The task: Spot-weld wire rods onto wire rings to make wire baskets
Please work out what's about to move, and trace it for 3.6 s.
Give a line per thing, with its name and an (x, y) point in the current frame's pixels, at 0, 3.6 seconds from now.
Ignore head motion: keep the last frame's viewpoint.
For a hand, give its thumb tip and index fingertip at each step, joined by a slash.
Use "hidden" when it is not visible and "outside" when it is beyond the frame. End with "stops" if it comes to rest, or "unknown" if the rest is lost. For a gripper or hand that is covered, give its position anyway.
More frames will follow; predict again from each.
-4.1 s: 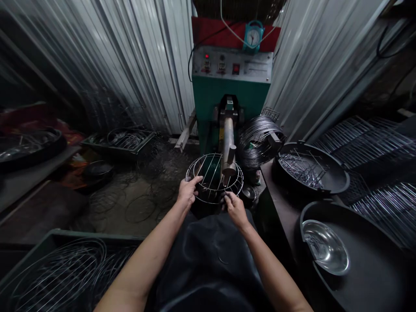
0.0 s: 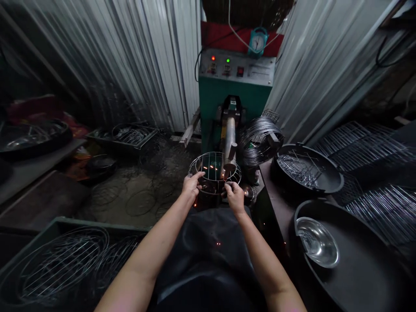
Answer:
right hand: (225, 183)/(223, 184) (303, 228)/(301, 230)

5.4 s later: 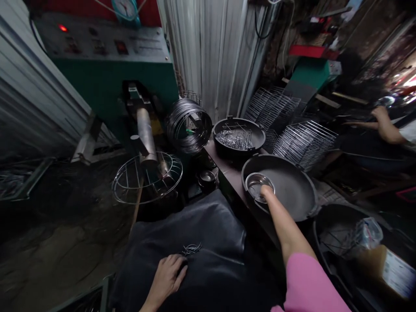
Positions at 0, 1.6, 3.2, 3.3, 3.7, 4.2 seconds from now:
bunch of short wire rods: (191, 250) (191, 250) (188, 243) (189, 242) (177, 243) (177, 243)
left hand: (184, 265)/(187, 262) (186, 265)/(189, 261) (187, 257)/(192, 250) (186, 261)/(191, 254) (109, 202)/(109, 200) (126, 176)/(119, 181)
right hand: (255, 186)/(258, 186) (248, 181)/(251, 185) (200, 235)/(199, 235) (203, 232)/(201, 233) (220, 216)/(215, 221) (218, 213)/(217, 215)

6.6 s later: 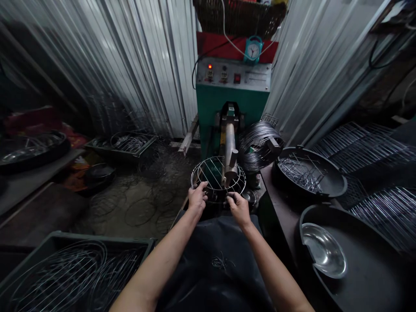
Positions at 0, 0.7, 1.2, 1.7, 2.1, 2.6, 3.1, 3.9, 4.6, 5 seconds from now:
short bent wire rod: hidden hidden hidden hidden (243, 251) (225, 200) (227, 197) (228, 190) hidden hidden
left hand: (209, 182)/(198, 186) (206, 178)/(199, 186) (191, 176)/(191, 183) (204, 171)/(199, 175) (203, 177)/(197, 179) (204, 181)/(196, 180) (205, 181)/(197, 181) (205, 180)/(198, 183) (194, 176)/(194, 184) (202, 175)/(197, 176)
right hand: (228, 196)/(225, 196) (237, 226)/(235, 222) (236, 259)/(232, 260) (238, 266)/(233, 264) (243, 252)/(242, 255) (224, 201)/(222, 201) (227, 198)/(225, 199) (228, 193)/(226, 193) (243, 212)/(242, 208) (228, 253)/(227, 252)

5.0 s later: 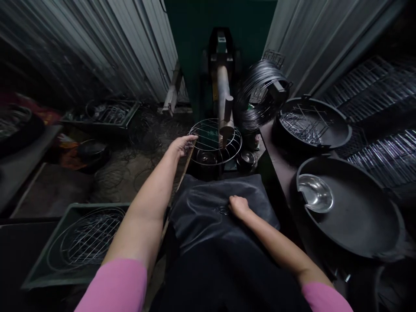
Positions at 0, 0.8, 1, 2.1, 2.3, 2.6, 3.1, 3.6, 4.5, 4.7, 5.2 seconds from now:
short bent wire rod: hidden (245, 205) (248, 199) (230, 154) (227, 158) (227, 157) (226, 156) (227, 156) (225, 151) (225, 153) hidden
left hand: (197, 136)/(193, 138) (196, 140)/(190, 141) (199, 142)/(190, 143) (202, 143)/(193, 143) (202, 143)/(193, 143) (202, 145)/(193, 145) (204, 144)/(194, 144) (204, 144)/(194, 145) (202, 140)/(192, 145) stops
right hand: (231, 204)/(231, 203) (249, 206)/(245, 205) (251, 203)/(249, 205) (231, 156)/(229, 156) (230, 159)/(227, 159) (228, 160)/(225, 160) (227, 157)/(225, 158) (227, 157)/(226, 159) (226, 153)/(225, 154) (227, 154)/(226, 154) (234, 205)/(231, 205)

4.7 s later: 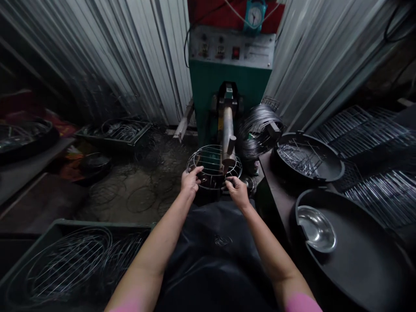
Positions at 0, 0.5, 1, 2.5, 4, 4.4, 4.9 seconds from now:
left hand: (204, 166)/(195, 168) (202, 166)/(193, 170) (197, 163)/(193, 167) (202, 169)/(193, 169) (188, 161)/(185, 171) (191, 163)/(187, 169) (191, 167)/(185, 170)
right hand: (227, 180)/(226, 179) (231, 234)/(228, 233) (242, 241)/(237, 239) (227, 183)/(225, 184) (232, 240)/(228, 241) (235, 236)/(234, 239) (240, 232)/(237, 231)

